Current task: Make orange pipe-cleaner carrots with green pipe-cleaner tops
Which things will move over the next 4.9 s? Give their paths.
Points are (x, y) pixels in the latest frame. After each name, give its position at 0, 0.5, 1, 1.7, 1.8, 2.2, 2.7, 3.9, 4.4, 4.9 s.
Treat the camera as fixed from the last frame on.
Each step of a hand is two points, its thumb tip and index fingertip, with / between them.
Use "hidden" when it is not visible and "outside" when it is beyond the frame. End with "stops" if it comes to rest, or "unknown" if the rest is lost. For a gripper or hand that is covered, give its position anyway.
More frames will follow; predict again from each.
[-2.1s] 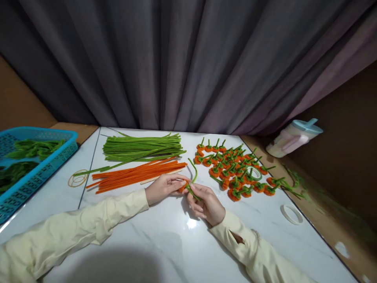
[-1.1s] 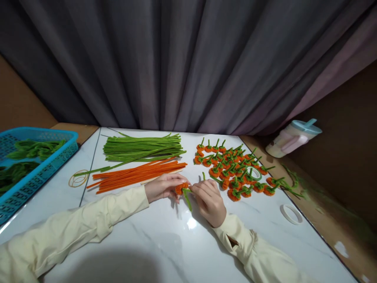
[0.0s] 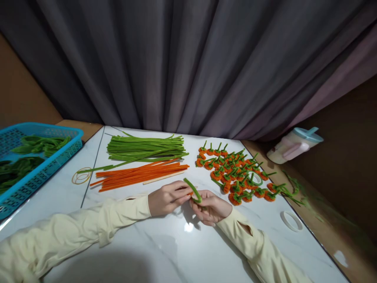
left hand: (188, 197)/(199, 192) (188, 199)/(200, 193) (189, 194)/(198, 191) (190, 190)/(196, 187) (190, 192)/(196, 186) (191, 192)/(192, 192) (190, 189)/(192, 191) (191, 193)/(190, 191) (190, 186)/(187, 185) (190, 188)/(184, 185)
right hand: (195, 199)/(194, 204) (196, 202)/(194, 207) (191, 201)/(196, 210) (195, 199)/(191, 192) (197, 200)/(191, 193) (198, 196)/(192, 194) (193, 195)/(193, 196) (193, 195)/(191, 198) (191, 195)/(192, 188) (192, 199)/(192, 191)

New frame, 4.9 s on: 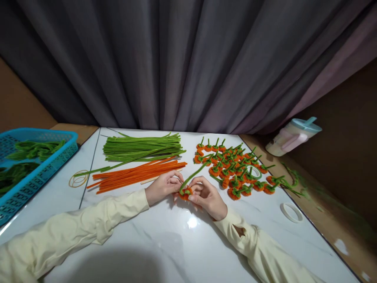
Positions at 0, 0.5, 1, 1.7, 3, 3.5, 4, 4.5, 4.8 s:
left hand: (186, 186)/(182, 182) (188, 194)/(190, 184) (188, 193)/(189, 188) (188, 188)/(191, 188) (187, 183)/(185, 182) (189, 188)/(186, 184) (190, 192)/(190, 187) (188, 193)/(189, 189) (187, 193)/(188, 189)
right hand: (189, 196)/(190, 188) (189, 192)/(194, 192) (191, 189)/(189, 187) (191, 189)/(188, 190) (192, 187)/(192, 181) (192, 187)/(191, 190) (195, 187)/(190, 188) (193, 191)/(187, 191) (193, 193)/(185, 191)

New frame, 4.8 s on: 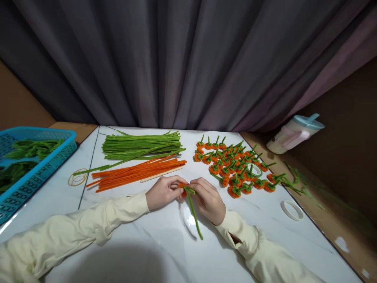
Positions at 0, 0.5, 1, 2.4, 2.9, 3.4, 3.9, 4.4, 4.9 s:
orange pipe-cleaner carrot with green stem: (185, 188) (185, 183) (184, 181) (187, 187) (185, 192) (188, 195) (188, 199) (188, 204) (187, 204)
left hand: (186, 191)/(188, 187) (188, 187)/(189, 181) (184, 186)/(187, 176) (182, 194)/(189, 186) (185, 198)/(189, 190) (190, 191)/(188, 188) (190, 194)/(187, 190) (191, 200)/(188, 196) (193, 200)/(189, 197)
right hand: (193, 191)/(185, 189) (193, 186)/(188, 186) (196, 184)/(191, 187) (189, 192)/(190, 190) (196, 198)/(190, 199) (192, 196)/(193, 196) (197, 201)/(193, 201) (197, 211)/(194, 207) (198, 202)/(189, 206)

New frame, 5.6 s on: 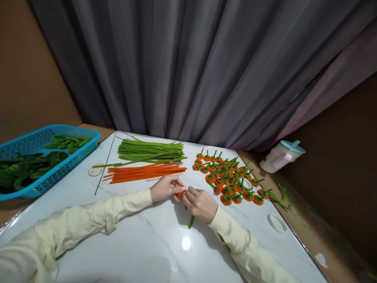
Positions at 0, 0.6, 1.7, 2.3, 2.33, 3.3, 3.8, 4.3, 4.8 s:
orange pipe-cleaner carrot with green stem: (181, 193) (173, 181) (174, 185) (177, 182) (176, 183) (173, 177) (175, 175) (178, 183) (177, 182)
left hand: (188, 189)/(183, 189) (182, 174)/(177, 178) (178, 182)/(183, 181) (177, 182)/(176, 187) (176, 183)/(176, 187) (175, 172)/(176, 177) (175, 173)/(181, 171) (179, 183)/(181, 183) (180, 183)/(182, 185)
right hand: (184, 198)/(184, 200) (175, 185)/(176, 191) (178, 188)/(176, 189) (175, 185)/(177, 189) (174, 186)/(176, 190) (174, 189)/(173, 191) (181, 179)/(180, 183) (174, 188)/(173, 172) (178, 186)/(174, 173)

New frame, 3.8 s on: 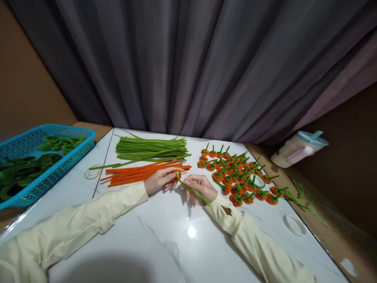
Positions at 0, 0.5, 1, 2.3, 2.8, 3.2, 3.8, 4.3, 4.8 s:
orange pipe-cleaner carrot with green stem: (178, 176) (182, 186) (180, 184) (183, 183) (184, 180) (183, 181) (183, 178) stops
left hand: (178, 175)/(185, 171) (184, 186)/(185, 185) (184, 186)/(186, 187) (184, 184)/(184, 186) (182, 177)/(182, 182) (185, 180)/(181, 181) (183, 178)/(181, 180) stops
right hand: (186, 181)/(184, 184) (178, 191)/(176, 173) (182, 188)/(177, 174) (182, 186)/(176, 180) (184, 185)/(179, 174) (183, 184)/(179, 177) (185, 183)/(181, 171) (185, 182)/(184, 171) (186, 178)/(186, 180)

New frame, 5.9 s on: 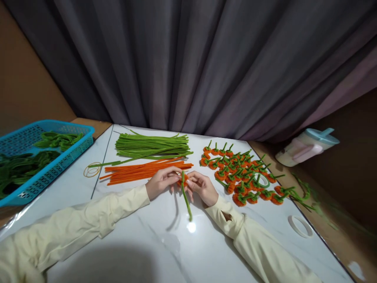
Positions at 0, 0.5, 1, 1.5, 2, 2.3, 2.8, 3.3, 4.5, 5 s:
orange pipe-cleaner carrot with green stem: (183, 180) (181, 184) (181, 187) (180, 180) (181, 178) (185, 175) (183, 181) (184, 177) (181, 187) (181, 188)
left hand: (181, 177)/(183, 175) (185, 181)/(180, 186) (184, 181)/(180, 188) (182, 176)/(182, 180) (182, 176)/(182, 175) (181, 175)/(181, 171) (181, 176)/(178, 187) (182, 175)/(184, 172) (186, 182)/(182, 182) (185, 183)/(181, 182)
right hand: (187, 182)/(187, 182) (186, 183)/(184, 184) (185, 183)/(184, 186) (186, 179)/(184, 177) (187, 178)/(184, 174) (190, 180)/(187, 175) (191, 189)/(181, 188) (186, 182)/(187, 179) (187, 182)/(187, 186) (184, 183)/(187, 183)

